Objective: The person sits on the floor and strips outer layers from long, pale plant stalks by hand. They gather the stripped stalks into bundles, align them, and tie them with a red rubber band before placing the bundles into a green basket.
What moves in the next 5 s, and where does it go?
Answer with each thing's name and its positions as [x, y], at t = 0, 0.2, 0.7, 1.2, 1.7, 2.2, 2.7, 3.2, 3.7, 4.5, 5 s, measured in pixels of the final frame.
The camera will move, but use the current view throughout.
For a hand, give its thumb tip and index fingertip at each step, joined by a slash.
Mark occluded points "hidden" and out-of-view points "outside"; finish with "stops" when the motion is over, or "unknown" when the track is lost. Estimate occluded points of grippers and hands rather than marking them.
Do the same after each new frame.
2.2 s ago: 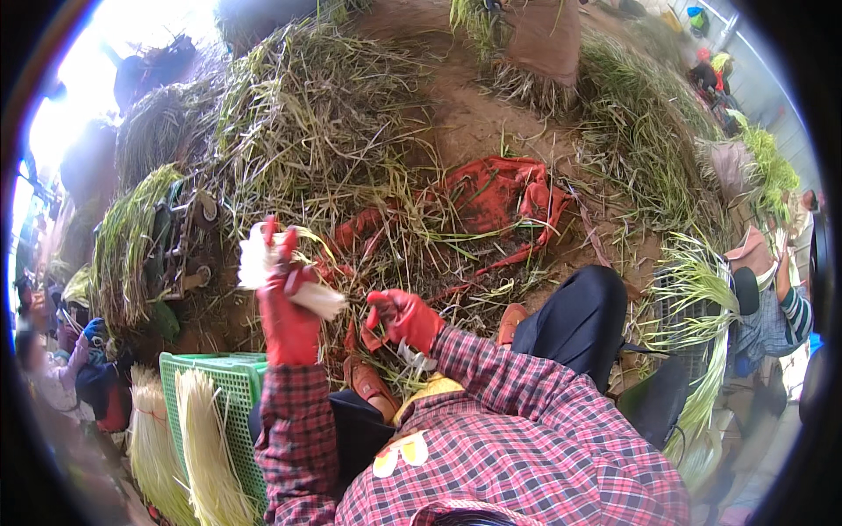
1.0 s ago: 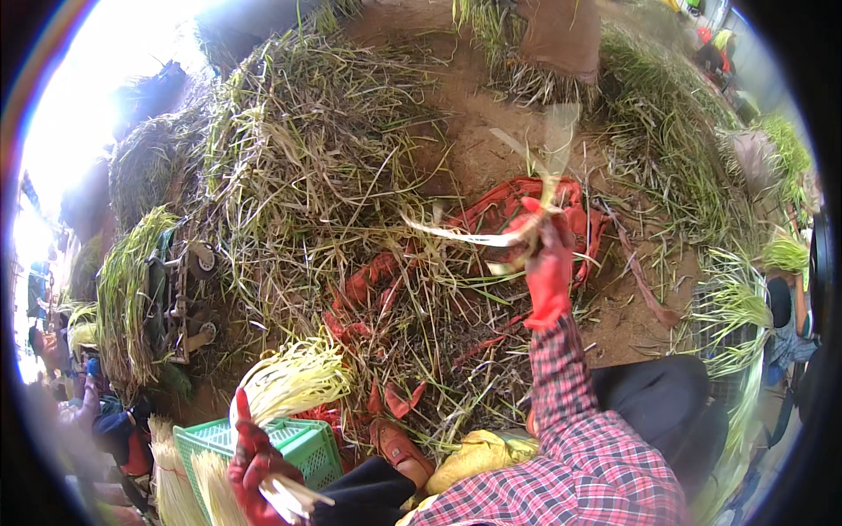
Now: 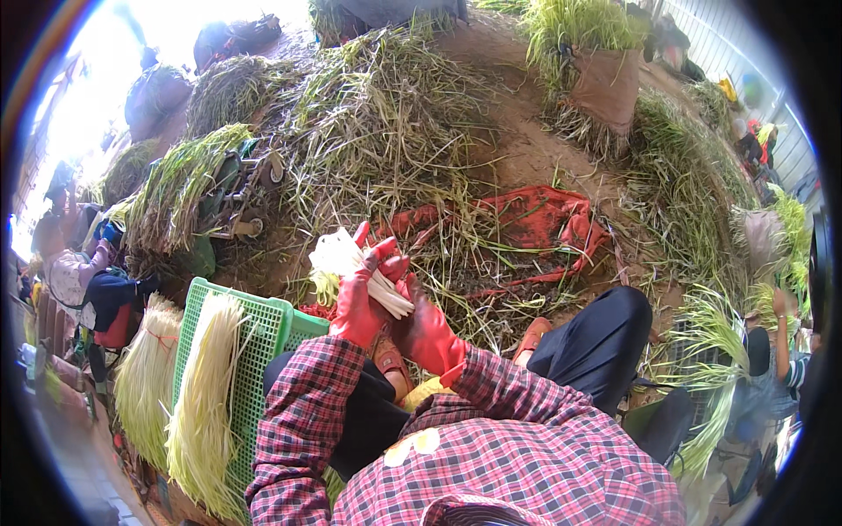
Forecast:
bundle of pale yellow stalks: [342, 260] [341, 271] [374, 312] [485, 319] [452, 331] [451, 320] [364, 366] [356, 378] [351, 383] [355, 380] [351, 357]
left hand: [374, 251]/[367, 229] [359, 249]/[360, 229] [344, 285]/[367, 253] [304, 286]/[305, 234] [434, 280]/[373, 158] [406, 257]/[403, 221] [198, 345]/[202, 312] [191, 371]/[185, 338] [196, 376]/[168, 359] [192, 375]/[190, 331] [261, 322]/[263, 281]
right hand: [409, 274]/[377, 274] [412, 282]/[405, 252] [375, 344]/[331, 333] [433, 212]/[410, 210] [385, 217]/[369, 222] [346, 321]/[307, 198] [457, 277]/[439, 249] [469, 261]/[465, 258] [426, 304]/[401, 281] [614, 177]/[609, 165] [417, 272]/[397, 218]

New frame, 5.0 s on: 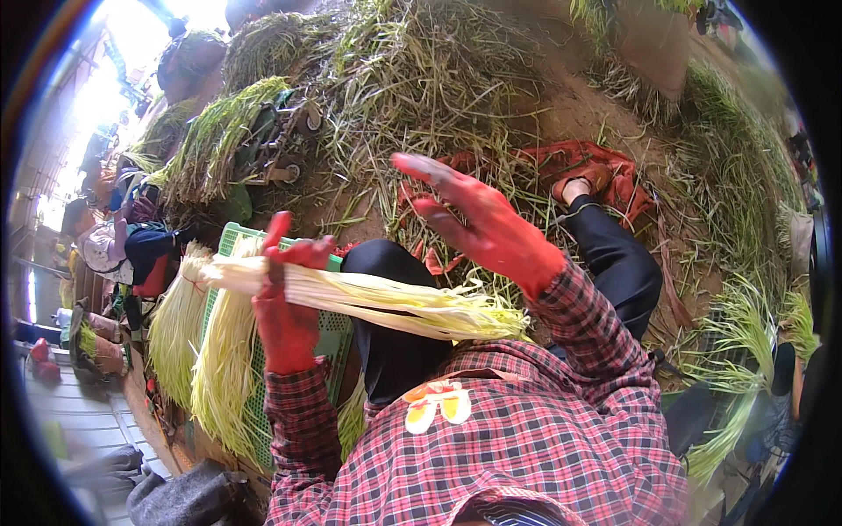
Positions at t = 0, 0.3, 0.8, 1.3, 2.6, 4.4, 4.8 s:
bundle of pale yellow stalks: [362, 297] [422, 304] [441, 274] [295, 228] [322, 319] [308, 296] [304, 277]
left hand: [272, 259]/[281, 221] [364, 246]/[363, 220] [427, 229]/[423, 198] [346, 207]/[367, 178] [227, 340]/[231, 313] [235, 336]/[237, 310] [234, 301]/[238, 270]
right hand: [428, 210]/[409, 155] [255, 274]/[211, 175] [314, 168]/[318, 144] [271, 266]/[245, 100] [373, 311]/[378, 296] [362, 306]/[354, 292] [358, 285]/[360, 270]

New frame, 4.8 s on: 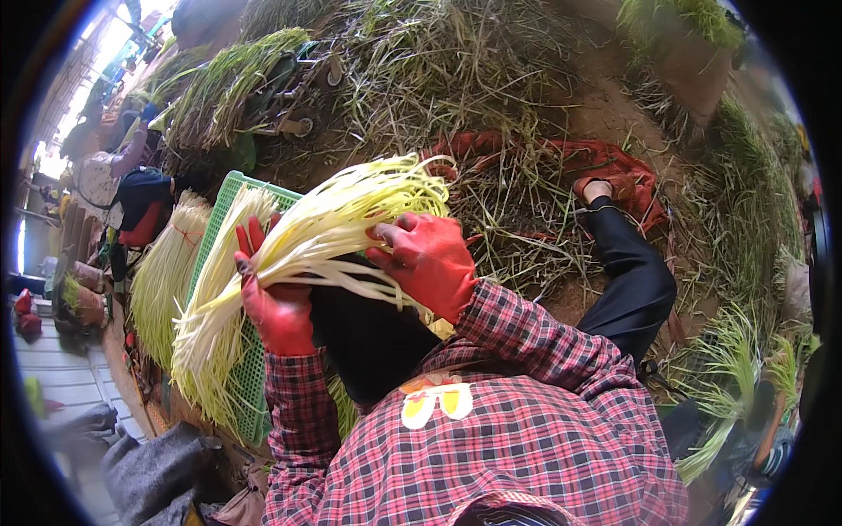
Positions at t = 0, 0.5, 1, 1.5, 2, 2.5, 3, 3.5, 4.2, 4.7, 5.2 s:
bundle of pale yellow stalks: [316, 237] [371, 196] [377, 203] [380, 208] [383, 207] [342, 266] [322, 288] [309, 282] stops
left hand: [232, 257]/[239, 222] [278, 195]/[293, 162] [285, 195]/[301, 160] [291, 197]/[309, 163] [281, 202]/[291, 167] [260, 266]/[268, 225] [201, 296]/[203, 268] [199, 295]/[205, 266] [200, 308]/[206, 283] [205, 307]/[213, 280] [218, 298]/[226, 271]
right hand: [377, 253]/[381, 236] [430, 231]/[420, 216] [408, 244]/[405, 220] [431, 223]/[423, 214] [420, 259]/[414, 226] [420, 278]/[420, 274] [591, 206]/[591, 183] [411, 237]/[406, 210] [456, 241]/[448, 226] [384, 265]/[378, 248] [415, 250]/[407, 242]

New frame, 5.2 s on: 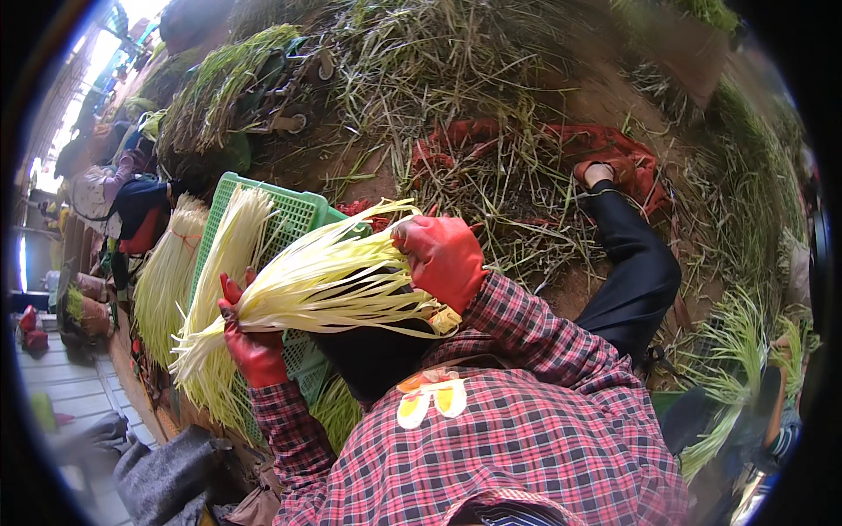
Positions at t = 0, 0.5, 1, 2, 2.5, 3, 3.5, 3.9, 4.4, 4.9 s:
bundle of pale yellow stalks: [309, 283] [301, 294] [297, 295] [306, 311] [306, 313] [304, 310] [303, 315] [304, 314] [277, 336] [314, 289]
left hand: [218, 303]/[225, 274] [194, 322]/[197, 294] [190, 324]/[192, 295] [196, 310]/[198, 285] [194, 312]/[197, 285] [197, 313]/[199, 289] [193, 313]/[198, 284] [193, 307]/[197, 280] [169, 272]/[191, 228] [174, 268]/[177, 244]
right hand: [414, 244]/[405, 236] [627, 177]/[631, 168] [409, 279]/[401, 263] [398, 251]/[380, 230] [372, 252]/[378, 245] [472, 182]/[468, 163] [363, 252]/[364, 245] [518, 188]/[516, 182] [384, 382]/[269, 227] [418, 320]/[398, 318]

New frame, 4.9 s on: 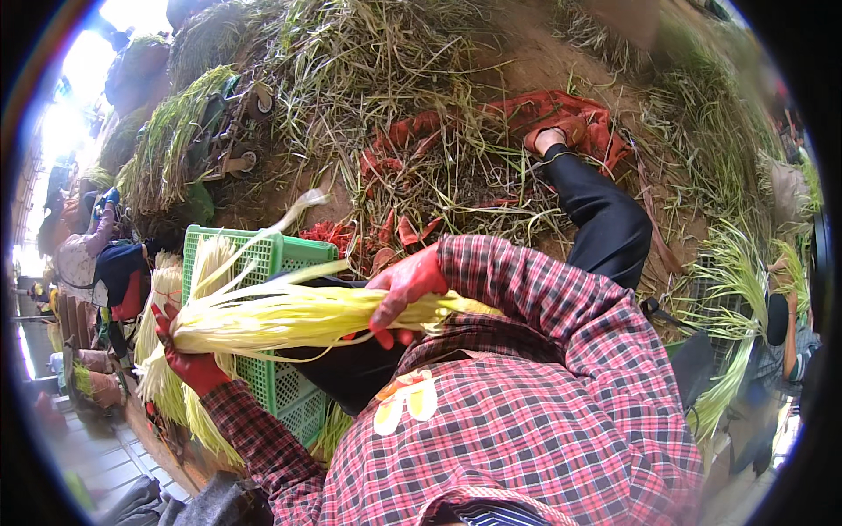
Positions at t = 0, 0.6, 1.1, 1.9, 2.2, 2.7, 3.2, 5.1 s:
bundle of pale yellow stalks: [283, 320] [269, 322] [266, 322] [273, 326] [274, 324] stops
left hand: [158, 327]/[157, 305] [163, 354]/[163, 326] [171, 366]/[167, 346] [181, 376]/[178, 349] [186, 373]/[184, 353] [195, 370]/[193, 349] stops
right hand: [377, 331]/[363, 331] [422, 287]/[417, 282] [510, 215]/[510, 189] [373, 221]/[365, 225] [450, 212]/[440, 201] [386, 351]/[384, 346] [430, 288]/[428, 281] [341, 264]/[333, 244]

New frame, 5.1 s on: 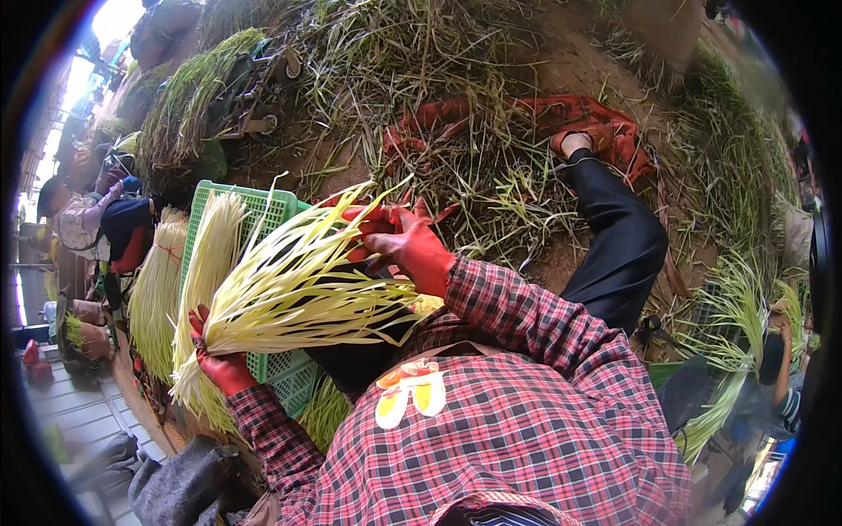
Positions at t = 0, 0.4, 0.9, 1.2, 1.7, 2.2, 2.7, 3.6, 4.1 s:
bundle of pale yellow stalks: [283, 292] [282, 293] [282, 293] [285, 293] [284, 292] [284, 296] [284, 293] [273, 304] [295, 363]
left hand: [190, 332]/[190, 309] [187, 331]/[188, 309] [189, 334]/[189, 314] [188, 333]/[189, 310] [190, 334]/[190, 312] [190, 336]/[190, 315] [190, 334]/[189, 313] [167, 329]/[165, 305] [156, 342]/[159, 313]
right hand: [358, 233]/[352, 213] [350, 244]/[346, 215] [525, 179]/[519, 167] [436, 266]/[425, 259] [374, 290]/[379, 285] [532, 177]/[535, 191] [424, 247]/[396, 221] [483, 212]/[483, 212] [508, 217]/[513, 190]

